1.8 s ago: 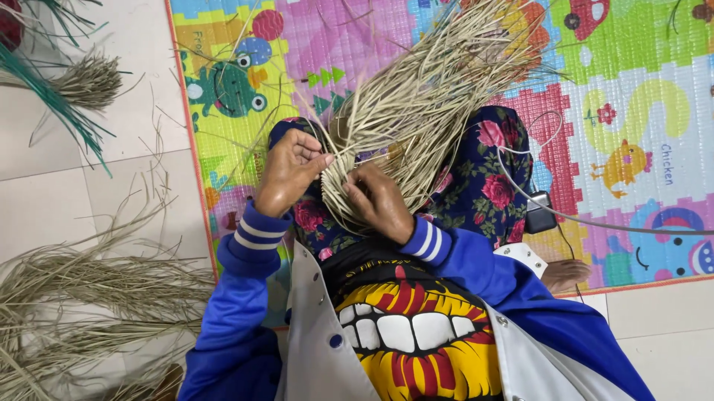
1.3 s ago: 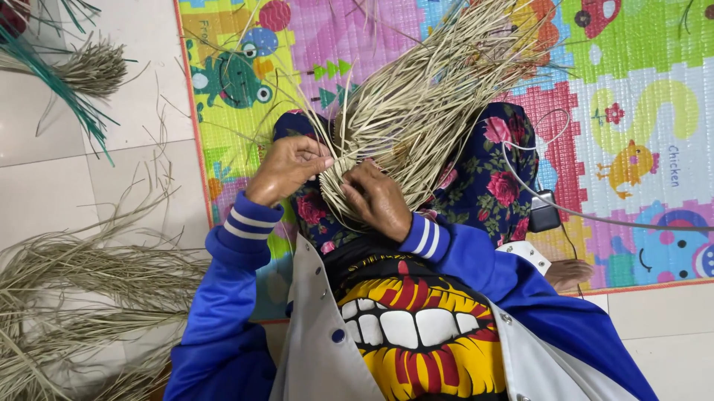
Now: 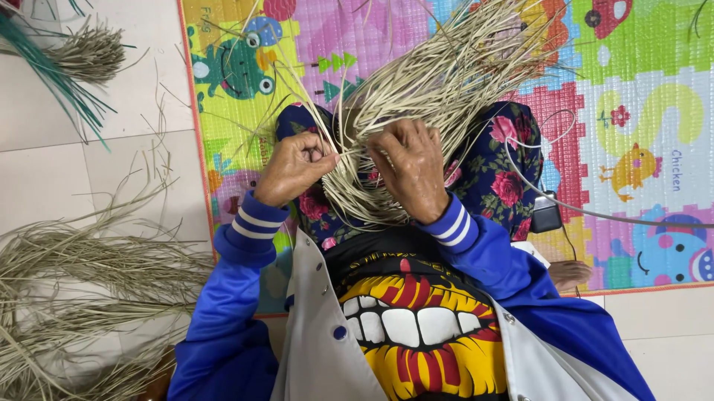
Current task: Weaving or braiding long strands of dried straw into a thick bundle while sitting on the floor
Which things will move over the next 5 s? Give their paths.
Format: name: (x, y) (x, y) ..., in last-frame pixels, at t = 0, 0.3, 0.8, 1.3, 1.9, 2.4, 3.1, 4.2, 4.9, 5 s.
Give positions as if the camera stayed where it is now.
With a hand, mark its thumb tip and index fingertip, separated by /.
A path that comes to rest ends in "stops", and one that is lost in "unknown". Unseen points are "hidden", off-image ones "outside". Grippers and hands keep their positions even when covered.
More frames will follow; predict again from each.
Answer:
left hand: (339, 162)/(332, 162) (329, 156)/(324, 157) (322, 155)/(318, 157) (335, 161)/(332, 160) (338, 164)/(337, 168) (344, 159)/(337, 161) (350, 161)/(343, 163) (341, 164)/(338, 166) (341, 161)/(341, 159) (341, 158)/(342, 157)
right hand: (371, 148)/(372, 145) (345, 151)/(346, 140) (336, 135)/(340, 133) (340, 149)/(344, 146) (347, 155)/(348, 153) (354, 155)/(353, 146) (348, 149)/(355, 152) (337, 158)/(341, 156) (340, 170)/(340, 169) (340, 168)/(340, 165)

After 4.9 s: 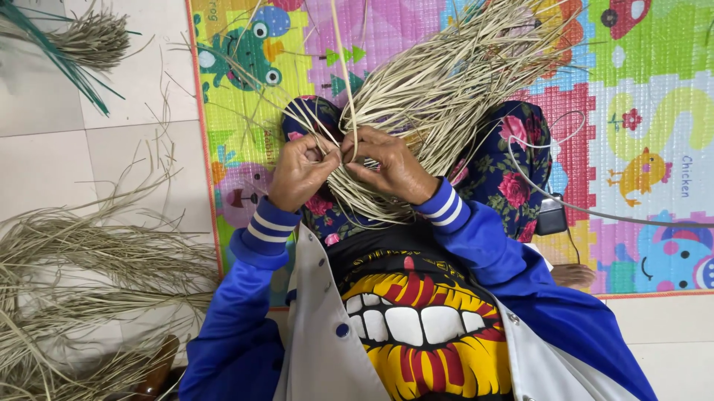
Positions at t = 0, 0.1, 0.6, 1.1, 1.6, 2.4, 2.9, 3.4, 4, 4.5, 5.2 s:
right hand: (347, 164)/(347, 163) (347, 162)/(347, 159) (360, 167)/(366, 163) (358, 176)/(364, 169) (362, 159)/(370, 159) (359, 167)/(365, 160) (364, 149)/(369, 146) (355, 144)/(377, 136) (353, 146)/(363, 134) (363, 166)/(362, 163) (369, 168)/(368, 159)

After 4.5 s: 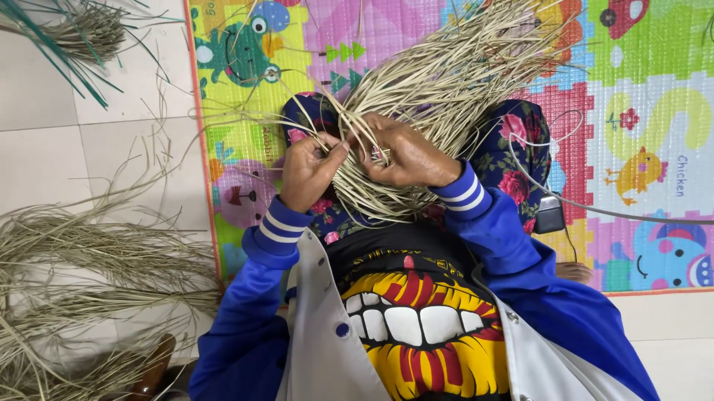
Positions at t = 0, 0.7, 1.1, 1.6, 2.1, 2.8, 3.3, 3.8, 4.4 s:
left hand: (344, 150)/(345, 155) (342, 145)/(337, 145) (344, 143)/(337, 148) (352, 152)/(340, 151) (349, 145)/(348, 139) (338, 138)/(334, 143) (338, 128)/(330, 133) (341, 131)/(329, 135) (268, 70)/(268, 75)
right hand: (364, 163)/(363, 160) (370, 165)/(369, 156) (363, 171)/(363, 166) (356, 136)/(369, 136) (373, 144)/(372, 130) (353, 159)/(356, 148) (417, 60)/(514, 8) (401, 186)/(416, 169) (369, 185)/(378, 183)

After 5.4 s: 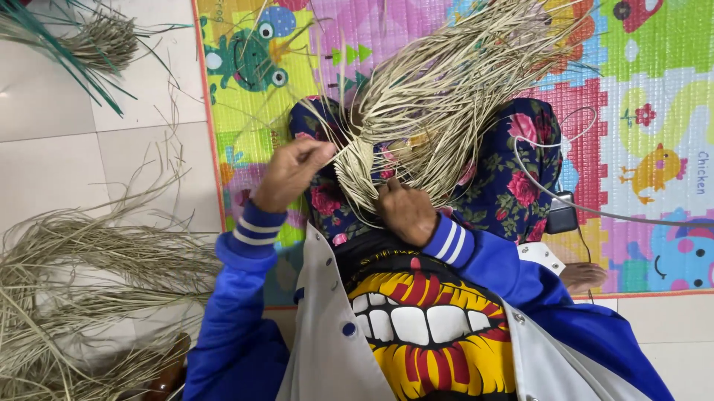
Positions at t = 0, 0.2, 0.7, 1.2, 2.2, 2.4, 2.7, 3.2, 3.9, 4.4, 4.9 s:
left hand: (330, 148)/(333, 156) (341, 157)/(338, 175) (348, 163)/(346, 169) (349, 165)/(351, 165) (359, 167)/(354, 171) (361, 167)/(357, 170) (353, 161)/(355, 165) (351, 162)/(353, 163) (357, 159)/(356, 163) (363, 161)/(366, 165) (369, 163)/(375, 162)
right hand: (385, 199)/(389, 197) (384, 202)/(388, 199) (385, 205)/(388, 157) (361, 165)/(358, 156) (357, 151)/(360, 146) (361, 149)/(363, 144) (366, 155)/(370, 152) (364, 167)/(367, 165) (373, 173)/(379, 170) (385, 175)/(382, 165) (385, 179)/(390, 183)

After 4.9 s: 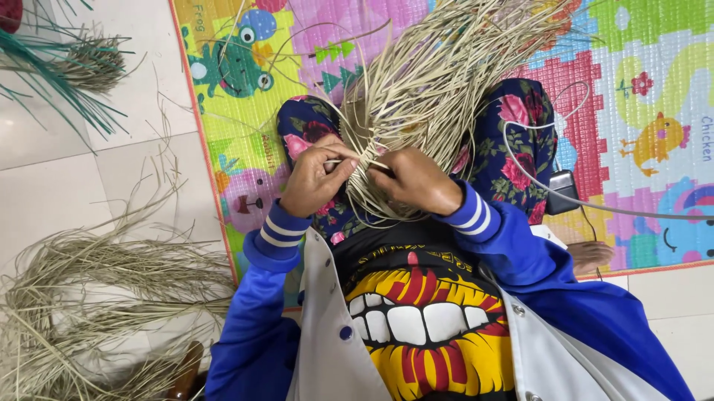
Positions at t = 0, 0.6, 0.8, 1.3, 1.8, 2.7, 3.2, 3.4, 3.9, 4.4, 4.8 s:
left hand: (357, 163)/(363, 161) (368, 155)/(361, 161) (361, 151)/(358, 153) (352, 149)/(356, 144) (353, 149)/(353, 149) (356, 151)/(354, 154) (353, 140)/(349, 144) (352, 140)/(349, 139) (353, 148)/(352, 154) (364, 149)/(360, 151) (354, 135)/(344, 144)
right hand: (374, 178)/(381, 180) (370, 139)/(380, 155) (376, 133)/(383, 136) (359, 157)/(362, 150) (371, 160)/(373, 150) (366, 163)/(373, 164) (348, 135)/(359, 124) (349, 142)/(358, 130) (374, 153)/(378, 138) (363, 142)/(374, 144) (374, 120)/(411, 56)

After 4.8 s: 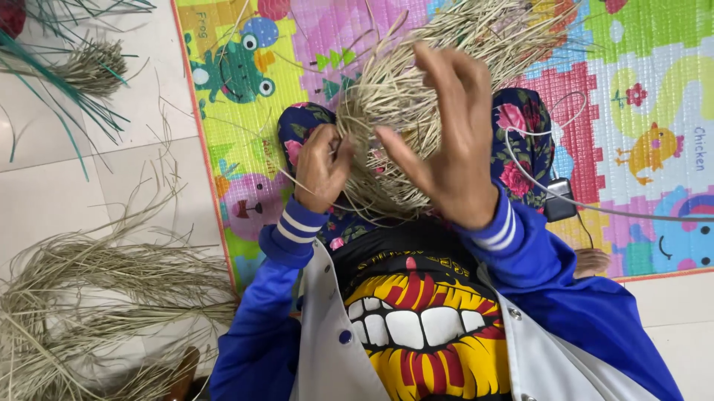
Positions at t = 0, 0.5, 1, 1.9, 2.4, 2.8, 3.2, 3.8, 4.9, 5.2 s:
left hand: (352, 139)/(343, 148) (353, 130)/(344, 143) (343, 132)/(342, 144) (328, 163)/(327, 162) (339, 150)/(340, 147) (341, 146)/(336, 143) (346, 150)/(339, 148) (328, 153)/(331, 138) (346, 161)/(339, 152) (342, 155)/(334, 149)
right hand: (372, 124)/(407, 61) (337, 197)/(333, 173) (351, 183)/(368, 143) (350, 185)/(368, 151) (352, 185)/(369, 151) (355, 184)/(372, 151) (354, 177)/(374, 120) (347, 183)/(348, 174) (444, 116)/(452, 90) (400, 191)/(406, 191)

